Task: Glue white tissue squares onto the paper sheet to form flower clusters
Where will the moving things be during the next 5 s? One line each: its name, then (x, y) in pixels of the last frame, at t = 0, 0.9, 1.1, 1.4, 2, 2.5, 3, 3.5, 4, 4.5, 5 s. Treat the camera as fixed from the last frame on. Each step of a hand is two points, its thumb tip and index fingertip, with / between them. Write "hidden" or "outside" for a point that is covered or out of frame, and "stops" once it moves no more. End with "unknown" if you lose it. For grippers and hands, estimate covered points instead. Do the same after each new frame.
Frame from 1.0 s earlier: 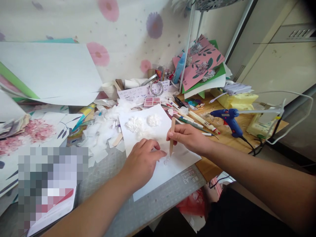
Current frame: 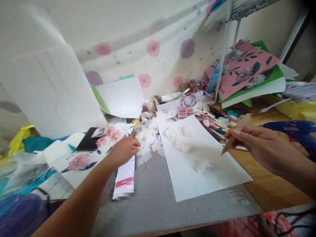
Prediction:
pointed wooden craft stick: (236, 134) (233, 142) (225, 146) (214, 150) (204, 151) (204, 151) (204, 150) (204, 144) (199, 151) (196, 152) (200, 149)
white tissue square: hidden (174, 160) (188, 163) (194, 171) (194, 166) (200, 169) (199, 166) (202, 169) stops
left hand: (138, 148)/(140, 148) (171, 159)/(166, 161) (184, 163)/(182, 164) (190, 173)/(189, 167) (186, 166)/(190, 167) (193, 170)/(196, 174) (191, 164)/(189, 167) (199, 170)/(197, 172) (195, 169)/(199, 171) (196, 168)/(199, 170) (196, 166)/(195, 168)
right hand: (231, 131)/(226, 137) (228, 138)/(222, 144) (220, 144)/(215, 149) (209, 150)/(208, 156) (200, 151)/(200, 157) (200, 150)/(201, 156) (200, 150)/(201, 156) (200, 142)/(200, 149) (195, 151)/(200, 157) (193, 153)/(201, 160) (196, 148)/(202, 155)

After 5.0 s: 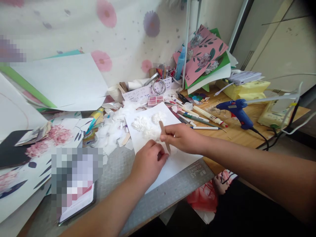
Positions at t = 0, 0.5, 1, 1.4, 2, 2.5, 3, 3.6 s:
pointed wooden craft stick: (165, 137) (209, 117) (203, 125) (203, 124) (235, 177) (187, 193) (177, 188) (170, 186)
white tissue square: hidden hidden hidden (98, 132) (164, 181) (167, 171) (167, 166) (168, 165)
left hand: (163, 154)/(163, 156) (97, 141)/(102, 140) (109, 130)/(106, 128) (96, 129)/(95, 133) (163, 171)/(166, 175) (165, 160)/(168, 164) (163, 160)/(169, 162) (164, 158)/(166, 161)
right hand: (161, 136)/(167, 142) (201, 117)/(199, 125) (197, 127)/(194, 135) (197, 125)/(194, 131) (223, 179)/(209, 170) (185, 192)/(177, 185) (177, 185)/(170, 179) (170, 186)/(169, 182)

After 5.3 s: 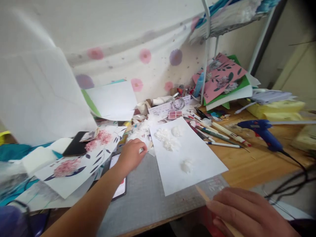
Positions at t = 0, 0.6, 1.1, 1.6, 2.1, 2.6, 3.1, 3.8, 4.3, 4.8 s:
pointed wooden craft stick: hidden (234, 194) (214, 195) (209, 198) (225, 182) (226, 194) (211, 190) (210, 197) (214, 202) (217, 206)
white tissue square: (147, 151) (196, 181) (194, 178) (192, 175) (195, 173) (193, 174) (192, 175) (188, 177) hidden hidden
left hand: (147, 152)/(148, 155) (189, 174)/(193, 177) (189, 172)/(191, 175) (188, 171)/(191, 172) (187, 170)/(190, 174) (187, 168)/(188, 173) (187, 170)/(188, 174) (184, 173)/(187, 172) (132, 161)/(133, 157) (137, 151)/(135, 154)

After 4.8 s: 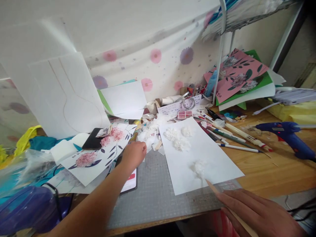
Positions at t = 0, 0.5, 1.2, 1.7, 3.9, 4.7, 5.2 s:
pointed wooden craft stick: (231, 209) (227, 208) (238, 200) (226, 198) (229, 204) (251, 208) (234, 194)
white tissue square: (147, 147) (210, 177) (204, 177) (203, 176) hidden hidden hidden
white tissue square: hidden hidden hidden hidden (158, 143) (205, 177) (205, 175)
left hand: (147, 148)/(146, 150) (210, 171)/(210, 176) (199, 171)/(201, 174) (199, 171)/(202, 175) (156, 140)/(157, 141) (200, 169)/(201, 172) (200, 170)/(202, 174)
right hand: (233, 211)/(218, 198) (227, 208)/(217, 205) (234, 195)/(226, 195) (225, 197)/(218, 197) (231, 209)/(217, 199) (248, 204)/(238, 203) (232, 191)/(224, 190)

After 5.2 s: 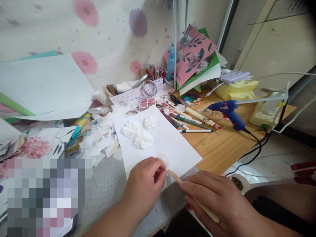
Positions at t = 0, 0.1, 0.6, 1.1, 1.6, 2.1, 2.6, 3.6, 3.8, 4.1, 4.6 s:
pointed wooden craft stick: (194, 196) (193, 197) (192, 196) (198, 192) (197, 189) (206, 188) (198, 190) (196, 176) (199, 178) (196, 179) (200, 191)
white tissue square: hidden hidden hidden hidden hidden hidden hidden hidden hidden (99, 144) (171, 173)
left hand: (162, 171)/(164, 175) (162, 171)/(164, 174) (163, 173)/(167, 178) (157, 172)/(160, 176) (160, 177)/(168, 174) (162, 184)/(170, 179) (164, 190)/(172, 182) (93, 159)/(96, 152) (101, 151)/(99, 144) (99, 142)/(97, 140) (163, 164)/(162, 167)
right hand: (192, 194)/(184, 195) (191, 193)/(182, 192) (191, 194)/(179, 189) (194, 193)/(187, 193) (194, 191)/(182, 187) (199, 192)/(185, 182) (193, 193)/(181, 186) (191, 183)/(186, 174) (192, 186)/(186, 176) (191, 187)/(184, 177) (193, 192)/(181, 188)

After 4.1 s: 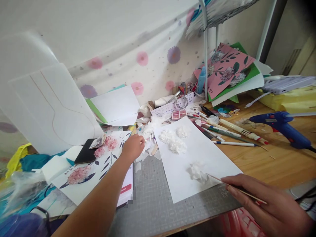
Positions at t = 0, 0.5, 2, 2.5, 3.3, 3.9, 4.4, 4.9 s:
pointed wooden craft stick: (236, 188) (241, 198) (249, 197) (243, 191) (236, 190) (233, 189) (238, 186) (236, 182)
white tissue square: (146, 144) (208, 173) (209, 184) (210, 182) (207, 185) (206, 187) (204, 183) (204, 184)
left hand: (147, 142)/(145, 141) (201, 164)/(199, 166) (198, 176)/(209, 177) (196, 177)/(206, 183) (192, 183)/(200, 191) (193, 184)/(201, 194) (192, 181)/(200, 190) (191, 182)/(199, 189)
right hand: (229, 193)/(222, 184) (232, 196)/(219, 190) (242, 198)/(228, 191) (238, 194)/(227, 188) (233, 189)/(222, 186) (229, 190)/(217, 185) (236, 190)/(222, 181) (231, 185)/(218, 175)

